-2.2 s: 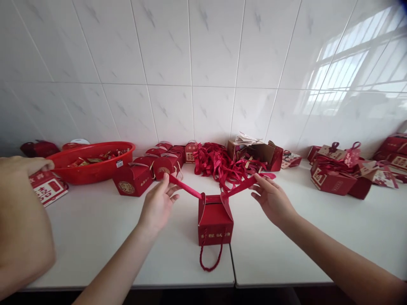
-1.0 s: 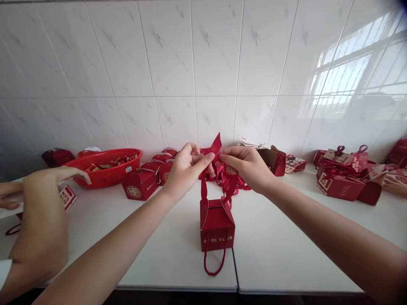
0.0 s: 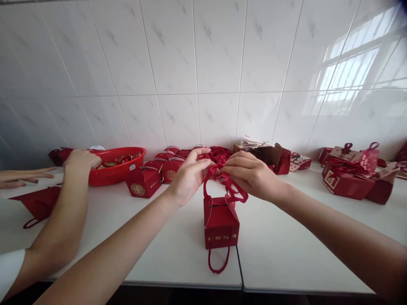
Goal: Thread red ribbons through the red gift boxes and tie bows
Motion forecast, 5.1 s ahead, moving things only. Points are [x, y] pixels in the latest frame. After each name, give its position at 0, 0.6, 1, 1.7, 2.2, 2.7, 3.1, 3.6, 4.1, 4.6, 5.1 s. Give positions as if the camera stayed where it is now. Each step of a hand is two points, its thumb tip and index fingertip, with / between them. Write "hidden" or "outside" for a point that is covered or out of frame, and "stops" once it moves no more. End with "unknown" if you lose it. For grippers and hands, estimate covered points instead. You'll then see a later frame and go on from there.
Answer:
dark red gift box with rope handle: [221, 224] [223, 223] [223, 225] [223, 233] [226, 235] [221, 217] [221, 213] [228, 224] [219, 233] [217, 226] [219, 235]
red satin ribbon: [216, 172] [222, 206] [221, 209] [221, 216] [219, 212] [221, 203] [219, 198] [225, 206] [219, 212] [216, 206] [218, 214]
left hand: [211, 162]/[211, 152] [168, 212]/[178, 194] [208, 207]/[201, 199] [193, 219]/[197, 223] [216, 218]/[218, 227] [210, 211]/[217, 207] [210, 203]/[217, 202] [215, 213]/[224, 213] [210, 211]/[209, 216] [209, 207]/[206, 213] [207, 214]/[203, 226]
right hand: [228, 175]/[218, 178] [278, 201]/[284, 209] [238, 200]/[235, 199] [247, 214]/[258, 222] [227, 210]/[234, 220] [224, 208]/[222, 212] [224, 202]/[226, 206] [231, 213]/[231, 209] [234, 216]/[235, 215] [226, 207]/[226, 207] [230, 211]/[233, 214]

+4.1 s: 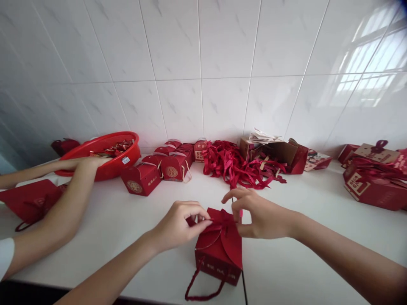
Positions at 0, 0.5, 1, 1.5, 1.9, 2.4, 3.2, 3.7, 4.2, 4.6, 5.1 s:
dark red gift box with rope handle: [220, 247] [218, 238] [222, 250] [220, 256] [225, 255] [225, 253] [231, 245] [356, 194] stops
red satin ribbon: [221, 223] [218, 214] [221, 225] [219, 234] [222, 230] [224, 231] [223, 221] [363, 178] stops
left hand: [210, 221]/[209, 225] [208, 217]/[205, 223] [206, 225]/[201, 239] [197, 230]/[189, 236] [206, 231]/[193, 237] [208, 225]/[189, 236] [195, 217]/[195, 206] [194, 218]/[194, 211] [205, 188]/[205, 178] [205, 178]/[207, 172] [207, 180]/[212, 173]
right hand: [240, 229]/[241, 229] [229, 217]/[230, 215] [235, 224]/[239, 228] [239, 232]/[241, 242] [238, 228]/[248, 237] [243, 232]/[249, 239] [235, 221]/[232, 228] [374, 146]/[369, 145] [231, 193]/[228, 191] [223, 191]/[219, 189] [223, 192]/[218, 191]

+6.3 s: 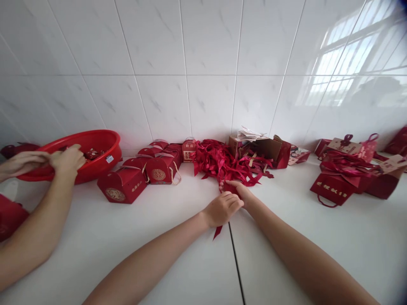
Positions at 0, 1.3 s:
left hand: [235, 205]/[241, 208] [191, 146]/[188, 143]
right hand: [225, 182]/[224, 183] [268, 170]/[270, 171]

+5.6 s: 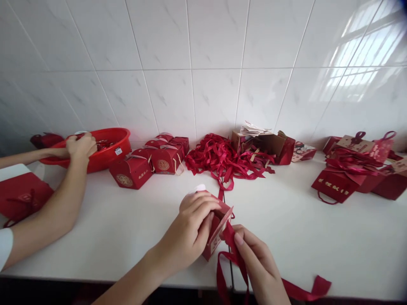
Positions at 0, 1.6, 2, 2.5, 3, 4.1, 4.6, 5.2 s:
red gift box with gold-lettered flaps: [213, 227] [210, 228] [208, 227] [204, 231] [208, 229] [209, 240] [214, 240] [215, 240]
red satin ribbon: [233, 250] [228, 252] [222, 260] [222, 221] hidden [226, 229] [241, 257] [243, 260]
left hand: [209, 216]/[224, 211] [204, 224]/[223, 220] [214, 221]/[219, 229] [204, 202]/[212, 203] [210, 200]/[200, 183] [197, 203]/[199, 195] [198, 214]/[201, 197] [201, 204]/[199, 216]
right hand: [238, 236]/[228, 249] [229, 236]/[226, 245] [222, 234]/[224, 251] [230, 218]/[224, 221] unknown

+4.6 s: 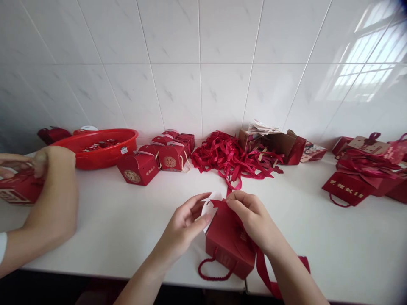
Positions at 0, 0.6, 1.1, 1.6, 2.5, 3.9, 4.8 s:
red gift box with gold-lettered flaps: [229, 239] [230, 240] [231, 236] [234, 229] [231, 229] [231, 235] [231, 235]
red satin ribbon: [259, 258] [262, 262] [241, 216] [235, 206] [232, 215] [232, 211] [238, 216]
left hand: [211, 212]/[213, 194] [215, 202]/[212, 214] [202, 192]/[202, 195] [218, 198]/[211, 212] [215, 210]/[201, 224] [197, 222]/[199, 208] [205, 166]/[211, 165]
right hand: [228, 201]/[232, 214] [224, 204]/[228, 213] [265, 223]/[259, 220] [257, 207]/[250, 209] [256, 218]/[255, 216] [269, 234]/[260, 243] [291, 176]/[290, 168]

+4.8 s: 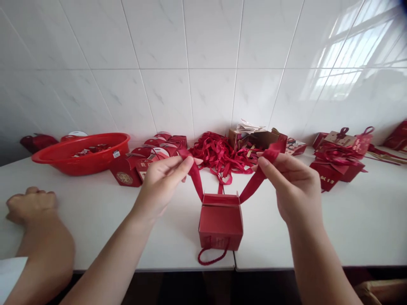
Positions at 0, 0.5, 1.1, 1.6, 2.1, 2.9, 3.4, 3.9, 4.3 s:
red gift box with gold-lettered flaps: [221, 223] [226, 230] [222, 234] [218, 232] [218, 232] [221, 224] [221, 224] stops
red satin ribbon: [221, 200] [228, 205] [221, 208] [220, 176] [215, 178] [221, 207] stops
left hand: [192, 161]/[198, 161] [208, 131]/[210, 131] [201, 130]/[205, 122] [225, 160]/[204, 125] [209, 164]/[211, 146] [162, 212]/[168, 206] [190, 206]/[189, 206] [210, 207]/[200, 202] [194, 206]/[195, 210]
right hand: [259, 165]/[260, 159] [263, 135]/[255, 134] [265, 129]/[258, 137] [223, 165]/[222, 174] [226, 170]/[217, 175] [284, 201]/[291, 212] [253, 194]/[254, 204] [232, 208]/[242, 204] [248, 209]/[251, 220]

